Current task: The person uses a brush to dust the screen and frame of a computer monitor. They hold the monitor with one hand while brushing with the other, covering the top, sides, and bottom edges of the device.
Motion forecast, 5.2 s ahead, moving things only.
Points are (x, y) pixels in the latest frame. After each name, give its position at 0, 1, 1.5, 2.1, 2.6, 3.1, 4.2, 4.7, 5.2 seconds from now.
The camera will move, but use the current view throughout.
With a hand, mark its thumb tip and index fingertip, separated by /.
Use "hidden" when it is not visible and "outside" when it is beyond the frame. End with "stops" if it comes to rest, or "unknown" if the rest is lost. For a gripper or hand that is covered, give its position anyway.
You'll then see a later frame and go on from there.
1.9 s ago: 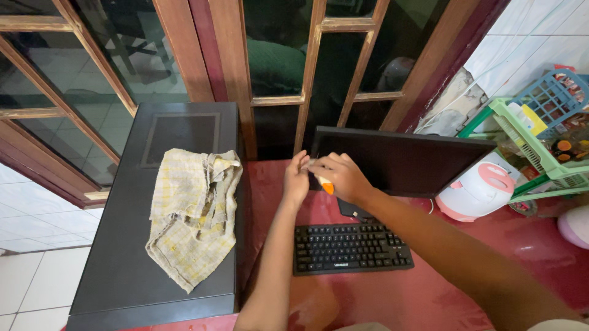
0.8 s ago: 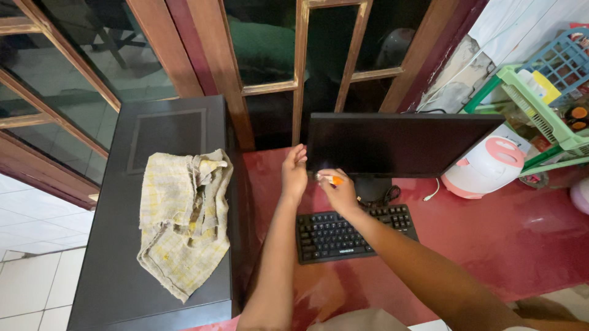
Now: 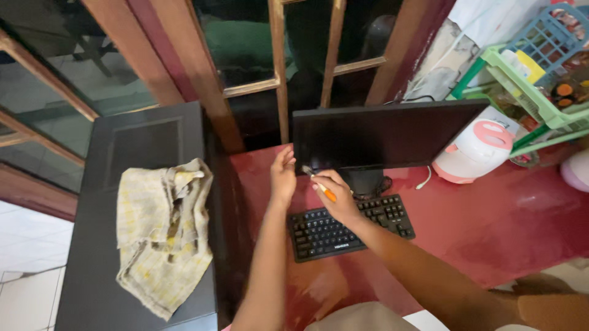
small paintbrush with orange-tipped handle: (319, 184) (392, 181) (426, 174) (441, 177) (446, 178) (443, 180) (463, 176) (440, 180) (442, 179)
left hand: (290, 162)/(290, 147) (297, 166)/(293, 144) (322, 151)/(316, 126) (407, 136)/(416, 115) (418, 139)/(428, 110) (418, 141)/(428, 109) (417, 144)/(428, 108) stops
right hand: (316, 187)/(315, 179) (389, 179)/(392, 173) (422, 176)/(419, 173) (437, 179)/(440, 172) (443, 180)/(446, 172) (442, 183)/(445, 174) (458, 178)/(464, 168) (441, 182)/(441, 174) (446, 180)/(441, 174)

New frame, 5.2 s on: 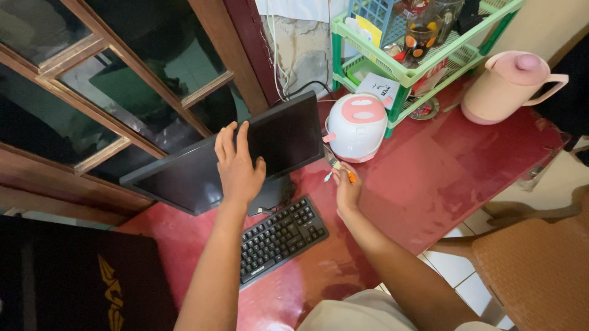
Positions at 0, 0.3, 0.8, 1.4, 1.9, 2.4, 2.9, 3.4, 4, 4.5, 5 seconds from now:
small paintbrush with orange-tipped handle: (340, 167) (332, 171) (328, 172) (327, 175) (313, 180) (309, 182) (287, 187) (275, 193) (303, 179) (289, 187) (321, 171)
left hand: (260, 162)/(245, 125) (262, 162)/(246, 125) (261, 163)/(244, 125) (248, 162)/(236, 128) (216, 176)/(203, 144) (195, 183)/(180, 152) (192, 185)/(178, 154) (193, 187)/(175, 153) stops
right hand: (342, 168)/(339, 162) (335, 172)/(331, 166) (329, 174)/(326, 166) (327, 177)/(325, 168) (315, 181)/(314, 174) (304, 184)/(306, 175) (285, 189)/(286, 180) (275, 196)/(276, 187) (308, 180)/(305, 174) (290, 188)/(288, 181) (323, 173)/(321, 167)

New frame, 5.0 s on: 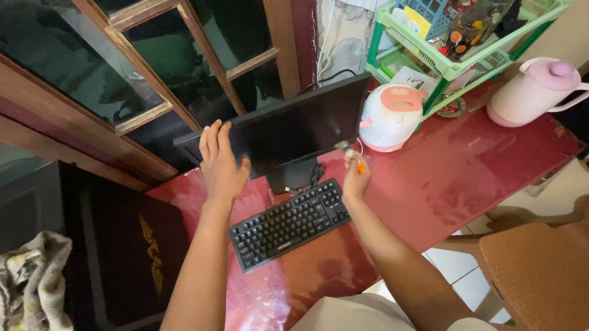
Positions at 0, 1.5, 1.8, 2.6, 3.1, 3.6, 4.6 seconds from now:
small paintbrush with orange-tipped handle: (352, 155) (351, 162) (330, 168) (335, 165) (325, 168) (318, 172) (291, 183)
left hand: (244, 160)/(228, 125) (250, 158)/(228, 124) (250, 158)/(228, 124) (252, 159)/(229, 125) (250, 160)/(229, 125) (247, 164)/(230, 125) (233, 169)/(229, 134)
right hand: (354, 158)/(352, 151) (348, 164)/(350, 156) (333, 170)/(330, 162) (334, 166)/(333, 160) (324, 168)/(322, 163) (315, 174)/(316, 166) (291, 185)/(291, 177)

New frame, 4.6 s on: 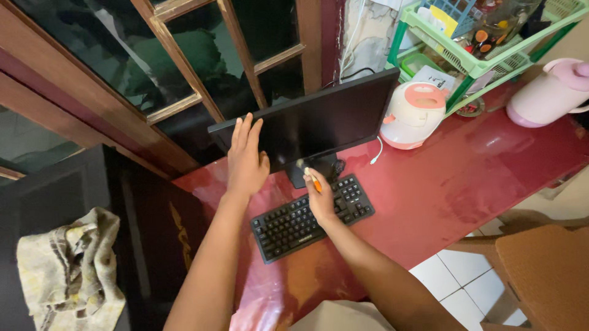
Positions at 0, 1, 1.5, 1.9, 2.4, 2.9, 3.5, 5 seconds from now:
small paintbrush with orange-tipped handle: (309, 176) (294, 183) (282, 187) (274, 192) (267, 190) (249, 192) (243, 200) (233, 170)
left hand: (260, 156)/(259, 120) (225, 156)/(206, 125) (226, 157)/(208, 127) (225, 158)/(209, 128) (224, 161)/(209, 129) (224, 157)/(208, 129) (220, 153)/(207, 129) (222, 161)/(207, 131)
right hand: (309, 177)/(310, 169) (291, 185)/(293, 178) (279, 189)/(280, 182) (270, 192)/(271, 186) (264, 189)/(262, 185) (246, 194)/(245, 180) (239, 202)/(236, 185) (236, 184)/(230, 164)

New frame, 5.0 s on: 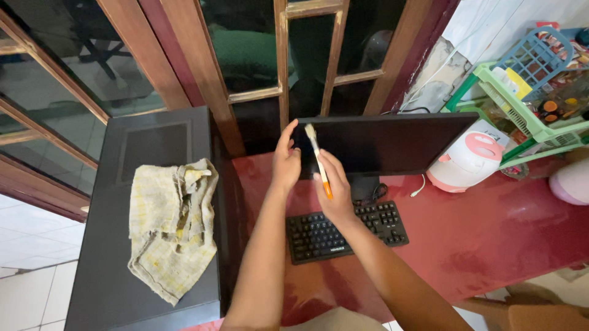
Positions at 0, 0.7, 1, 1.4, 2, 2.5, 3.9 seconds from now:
small paintbrush with orange-tipped handle: (319, 161) (334, 167) (349, 149) (381, 139) (436, 138) (422, 103) (332, 80)
right hand: (318, 175)/(319, 155) (332, 176)/(332, 159) (352, 157)/(353, 143) (387, 147)/(384, 136) (444, 139)/(436, 131) (428, 99)/(423, 97) (327, 85)/(331, 81)

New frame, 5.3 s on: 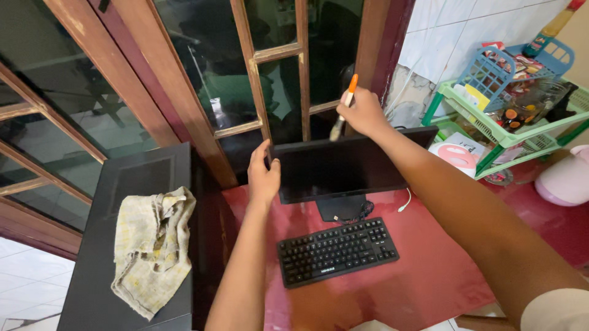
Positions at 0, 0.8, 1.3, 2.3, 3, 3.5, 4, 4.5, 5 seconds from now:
small paintbrush with orange-tipped handle: (344, 108) (366, 104) (381, 106) (416, 94) (420, 95) (438, 91) (442, 90) (447, 96) (458, 95)
left hand: (276, 160)/(267, 139) (301, 154)/(295, 133) (327, 151)/(322, 131) (347, 150)/(342, 127) (355, 148)/(349, 127) (359, 148)/(355, 127) (361, 149)/(357, 128) (363, 150)/(359, 130) (364, 154)/(359, 132)
right hand: (337, 108)/(341, 105) (361, 106)/(365, 103) (378, 106)/(380, 104) (409, 95)/(413, 92) (416, 95)/(421, 91) (431, 91)/(435, 89) (439, 92)/(438, 92) (445, 97)/(448, 95) (452, 93)/(456, 92)

